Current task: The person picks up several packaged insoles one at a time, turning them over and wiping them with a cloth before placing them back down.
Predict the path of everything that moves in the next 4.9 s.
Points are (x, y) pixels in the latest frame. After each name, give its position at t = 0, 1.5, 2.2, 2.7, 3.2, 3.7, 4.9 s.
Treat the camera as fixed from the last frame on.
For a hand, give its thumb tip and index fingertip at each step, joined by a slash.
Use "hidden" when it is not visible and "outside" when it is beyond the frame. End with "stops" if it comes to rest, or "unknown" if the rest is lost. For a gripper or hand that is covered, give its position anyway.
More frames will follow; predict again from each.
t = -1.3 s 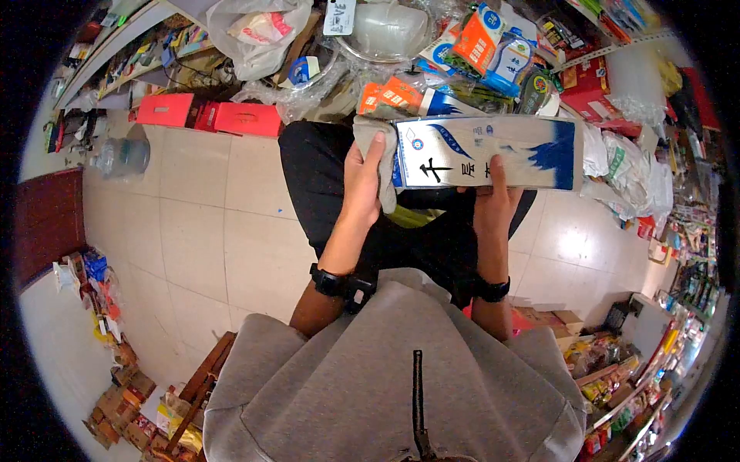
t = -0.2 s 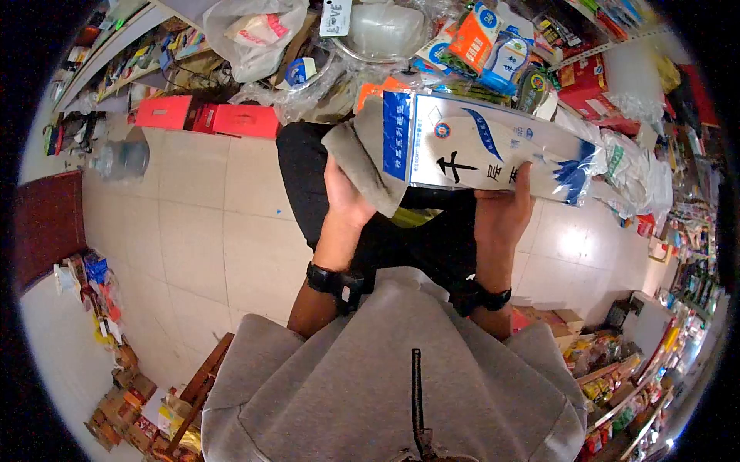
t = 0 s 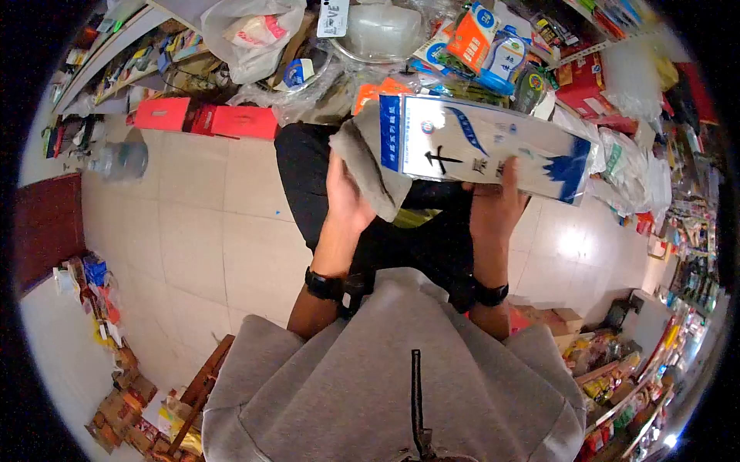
grey wiping cloth: (368, 164) (343, 152) (343, 145) (333, 140) (343, 149) (365, 156) (383, 160)
blue and white insole package with Chinese characters: (483, 148) (471, 154) (397, 187) (389, 167) (430, 135) (435, 126) (409, 136)
left hand: (338, 136)/(371, 121) (323, 134)/(345, 122) (363, 138)/(359, 126) (350, 127)/(344, 119) (314, 133)/(331, 119) (332, 139)/(364, 119) (403, 151)/(398, 145)
right hand: (513, 158)/(506, 145) (490, 163)/(478, 150) (441, 189)/(435, 167) (430, 213)/(428, 201) (457, 193)/(458, 179) (457, 192)/(462, 177) (446, 169)/(444, 166)

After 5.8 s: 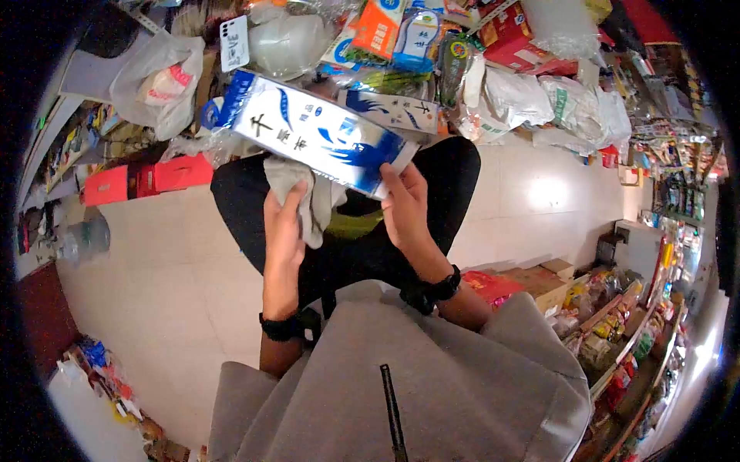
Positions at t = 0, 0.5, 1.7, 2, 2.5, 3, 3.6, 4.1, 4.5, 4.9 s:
grey wiping cloth: (308, 194) (295, 193) (341, 175) (341, 179) (338, 192) (343, 188) (332, 186) (330, 229) (310, 218) (303, 224)
blue and white insole package with Chinese characters: (314, 134) (462, 13) (416, 43) stops
left hand: (299, 179)/(296, 165) (293, 194)/(289, 175) (329, 198)/(331, 168) (330, 206)/(322, 178) (299, 215)/(315, 195) (299, 213)/(303, 194) (283, 198)/(287, 169) (315, 240)/(323, 223) (299, 236)/(303, 220) (292, 230)/(300, 217)
right hand: (388, 162)/(382, 149) (472, 51)/(471, 36) (350, 173)/(344, 139) (351, 174)/(356, 149) (383, 189)/(368, 172) (386, 188)/(373, 170) (384, 188)/(382, 173) (359, 187)/(359, 170) (401, 123)/(391, 127) (409, 108)/(404, 115)

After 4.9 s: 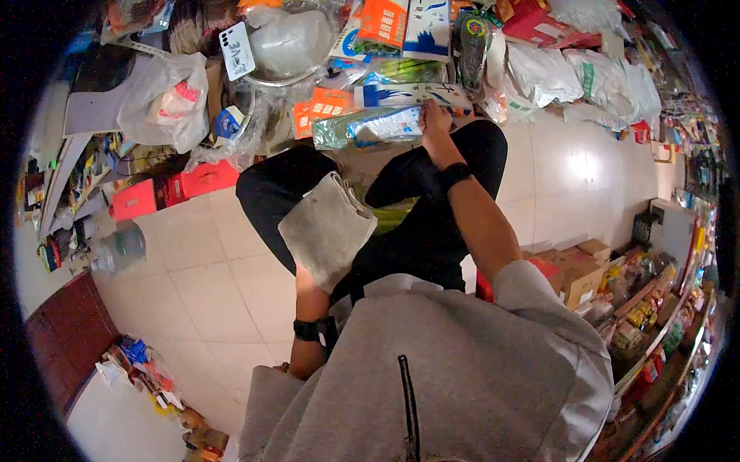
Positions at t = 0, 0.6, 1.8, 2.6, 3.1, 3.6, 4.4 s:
grey wiping cloth: (327, 229) (319, 207) (342, 230) (359, 209) (342, 198) (299, 182) (230, 191)
blue and white insole package with red dot and Chinese characters: (412, 97) (549, 117) (432, 122) (334, 176) (336, 203) (316, 234) (338, 218)
left hand: (316, 236)/(324, 221) (281, 205)/(302, 183) (321, 198)/(335, 189) (346, 174)/(352, 166) (332, 171)/(344, 166) (282, 151)/(298, 145) (189, 175)/(212, 145)
right hand: (429, 95)/(425, 103) (553, 122)/(552, 122) (458, 83)/(452, 81) (362, 147)/(373, 133) (362, 165)/(369, 153) (348, 201)/(357, 191) (377, 187)/(382, 184)

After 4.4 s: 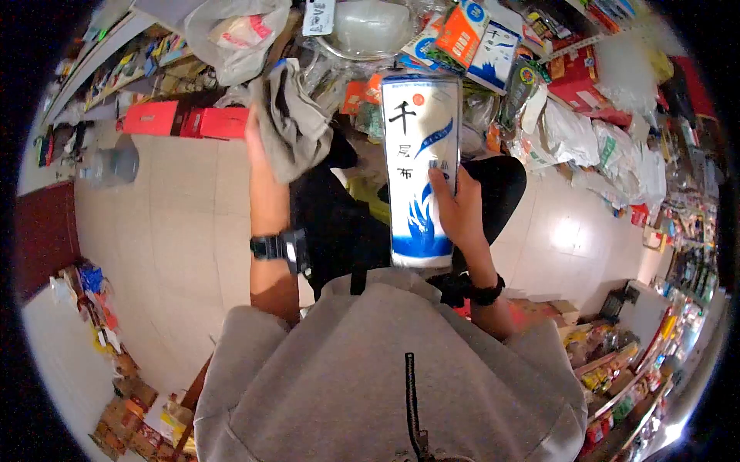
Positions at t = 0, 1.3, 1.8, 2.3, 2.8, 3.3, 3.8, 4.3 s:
grey wiping cloth: (291, 121) (337, 137) (375, 150) (363, 158) (381, 152) (398, 191) (395, 182) (389, 193)
blue and white insole package with red dot and Chinese characters: (421, 171) (374, 125) (421, 172) (429, 175) (419, 180) (437, 149) (427, 126) (448, 124)
left hand: (260, 87)/(293, 72) (334, 102)/(338, 98) (370, 107)/(386, 104) (328, 118)/(369, 107) (384, 118)/(390, 116) (421, 178)/(411, 167) (399, 156)/(402, 155) (413, 193)/(407, 171)
right hand: (432, 170)/(433, 170) (479, 148)/(470, 140) (417, 135)/(432, 107) (447, 123)/(447, 119) (410, 133)/(420, 127) (457, 96)/(461, 99) (443, 120)/(442, 140) (469, 100)/(455, 117)

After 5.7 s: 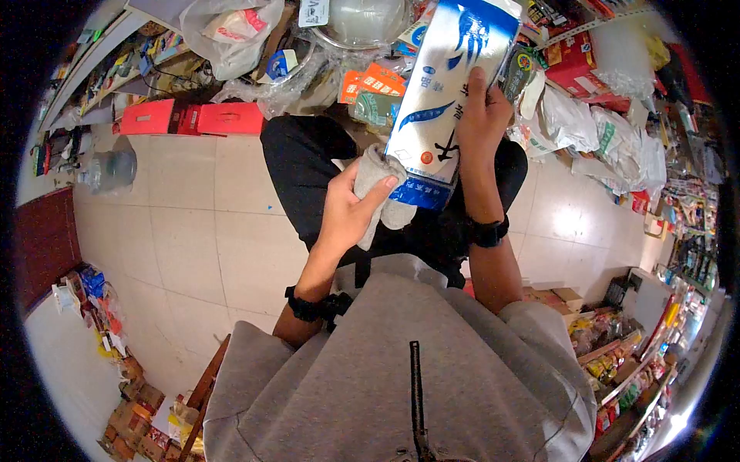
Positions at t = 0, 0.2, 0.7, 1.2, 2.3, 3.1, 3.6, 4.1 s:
grey wiping cloth: (382, 194) (370, 198) (372, 131) (345, 120) (410, 139) (371, 162) (389, 180) (380, 177)
blue and white insole package with red dot and Chinese characters: (449, 98) (469, 93) (435, 77) (370, 141) (418, 104) (432, 94) (422, 131) (511, 44)
left hand: (393, 178)/(390, 165) (361, 178)/(365, 169) (372, 135)/(359, 115) (325, 87)/(342, 78) (420, 175)/(426, 134) (359, 140)/(358, 121) (401, 133)/(404, 120) (351, 134)/(383, 134)
right hand: (481, 69)/(466, 86) (503, 73)/(484, 86) (413, 120)/(415, 141) (395, 175)/(397, 167) (437, 129)/(434, 109) (429, 142)/(433, 123) (440, 156)/(439, 144) (513, 58)/(515, 57)

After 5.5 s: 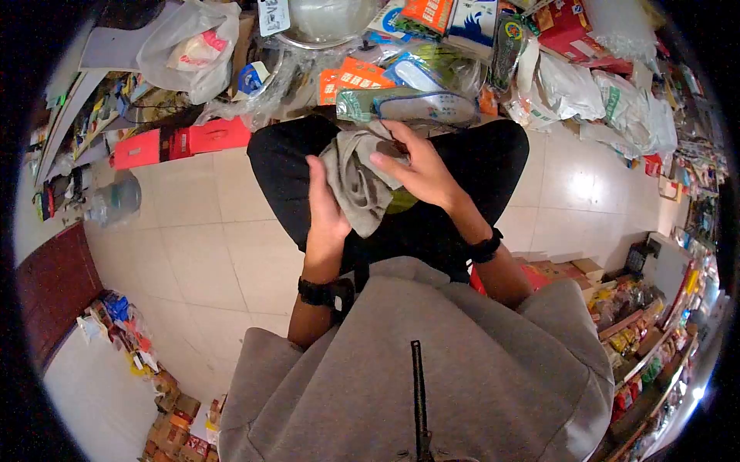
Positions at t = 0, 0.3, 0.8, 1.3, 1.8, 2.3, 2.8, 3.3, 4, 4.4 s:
grey wiping cloth: (363, 176) (368, 168) (367, 163) (344, 221) (344, 193) (326, 195) (322, 185) (307, 186) (349, 180) (324, 194)
white blue-edged insoles in clear wrap: (425, 107) (425, 107) (425, 107) (425, 107) (425, 107) (428, 105) (426, 112) (464, 109) (374, 136) (335, 138)
left hand: (316, 154)/(349, 137) (340, 155)/(351, 140) (340, 165)/(342, 165) (291, 166)/(322, 158) (336, 204)/(337, 186) (315, 195)/(319, 178) (297, 169)/(318, 151) (276, 186)/(293, 167) (327, 157)/(346, 151) (300, 175)/(314, 167)
right hand: (378, 152)/(382, 125) (390, 145)/(391, 132) (403, 142)/(394, 121) (388, 173)/(390, 147) (420, 118)/(419, 119) (432, 111)/(430, 112) (444, 120)/(444, 112) (459, 126)/(461, 120) (404, 131)/(400, 117) (334, 194)/(347, 167)

